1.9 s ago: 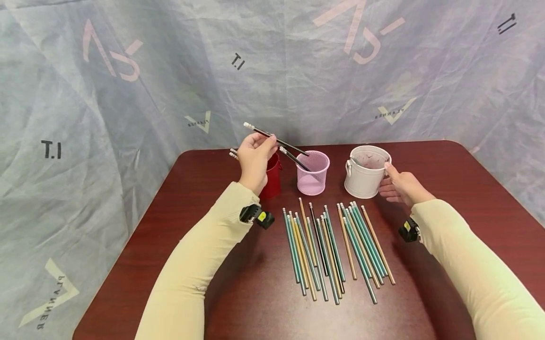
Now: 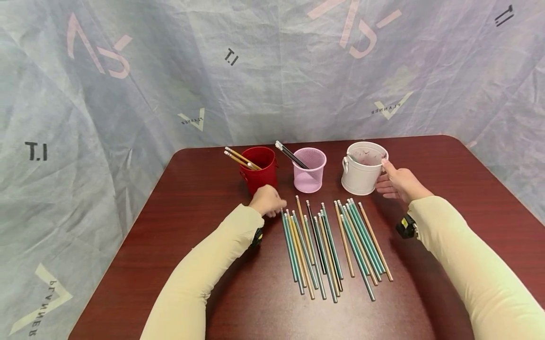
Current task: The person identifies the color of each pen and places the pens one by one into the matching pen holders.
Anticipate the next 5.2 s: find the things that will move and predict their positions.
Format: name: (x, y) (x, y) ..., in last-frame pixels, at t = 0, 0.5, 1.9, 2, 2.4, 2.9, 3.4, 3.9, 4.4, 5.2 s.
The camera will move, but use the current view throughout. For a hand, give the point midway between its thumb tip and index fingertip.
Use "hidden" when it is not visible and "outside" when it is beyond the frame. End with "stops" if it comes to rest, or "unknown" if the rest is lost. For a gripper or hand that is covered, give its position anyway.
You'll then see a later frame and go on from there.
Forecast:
teal pencil: (289, 245) (290, 251) (332, 129) (337, 133) (350, 150) (353, 156) stops
teal pencil: (295, 254) (295, 254) (295, 254) (295, 254) (295, 254) (295, 254) (295, 254) (295, 254) (295, 254) (273, 240)
left hand: (283, 206) (283, 227) (322, 125) (327, 129) (342, 142) (348, 150) (352, 156) (347, 174) (291, 223) (285, 221)

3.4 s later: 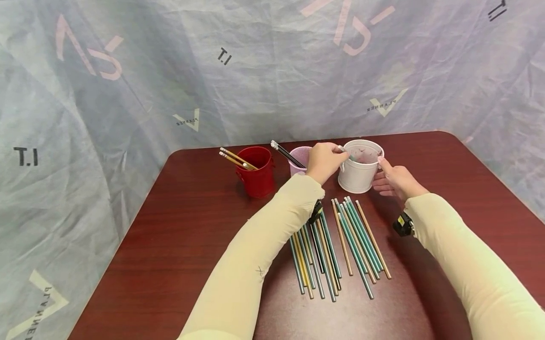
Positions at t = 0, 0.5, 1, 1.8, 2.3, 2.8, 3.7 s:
teal pencil: (295, 254) (295, 254) (295, 254) (270, 240) (283, 184) (301, 137) (349, 154)
left hand: (348, 155) (343, 173) (288, 223) (282, 221) (277, 167) (289, 133) (342, 143)

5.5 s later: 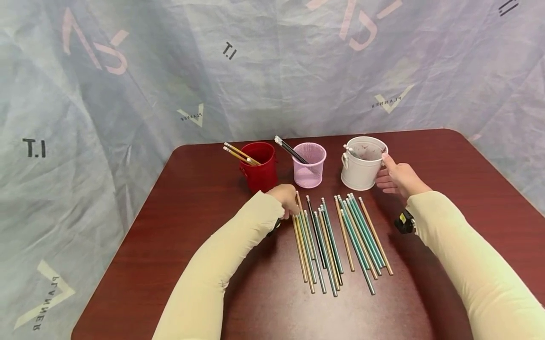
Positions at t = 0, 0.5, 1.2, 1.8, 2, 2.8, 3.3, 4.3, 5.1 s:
yellow pencil: (300, 247) (294, 247) (275, 175) (202, 115) (199, 119) (238, 156) stops
yellow pencil: (305, 252) (305, 252) (305, 252) (305, 252) (305, 252) (305, 252) (305, 252) (305, 252) (283, 239)
left hand: (294, 212) (290, 220) (266, 159) (186, 101) (187, 106) (230, 150) (240, 158) (294, 225) (292, 224)

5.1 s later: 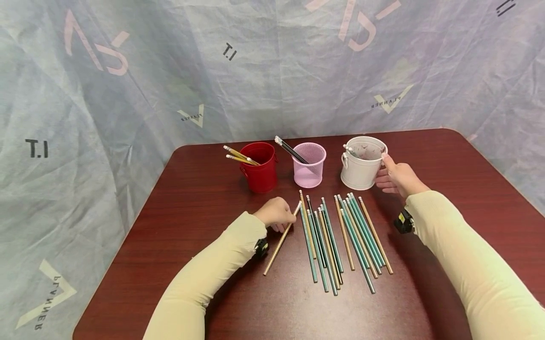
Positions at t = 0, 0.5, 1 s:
yellow pencil: (283, 238) (274, 171) (226, 108)
left hand: (292, 224) (268, 150) (218, 90)

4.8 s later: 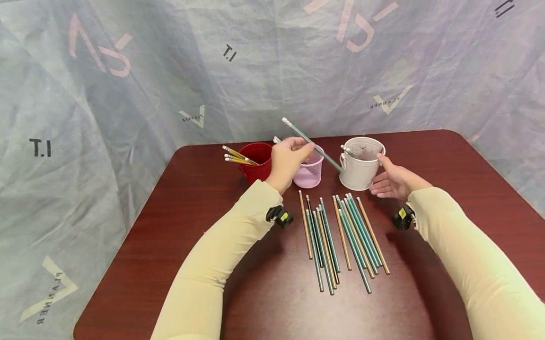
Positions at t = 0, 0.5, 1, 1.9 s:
teal pencil: (313, 144) (329, 129) (350, 149) (353, 153)
left hand: (314, 143) (329, 131) (349, 147) (332, 175)

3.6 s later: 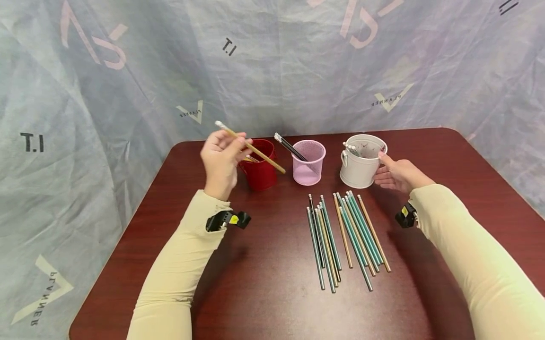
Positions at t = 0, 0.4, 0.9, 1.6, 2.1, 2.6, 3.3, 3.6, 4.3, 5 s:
yellow pencil: (250, 147) (218, 137) (234, 154) (241, 156) stops
teal pencil: (315, 248) (315, 248) (315, 248) (315, 248) (315, 248) (315, 248) (296, 240) (307, 212) (340, 122) (352, 146)
left hand: (241, 135) (206, 130) (225, 149) (238, 156) (238, 163) (288, 205) (306, 214) (310, 184) (323, 108) (345, 132)

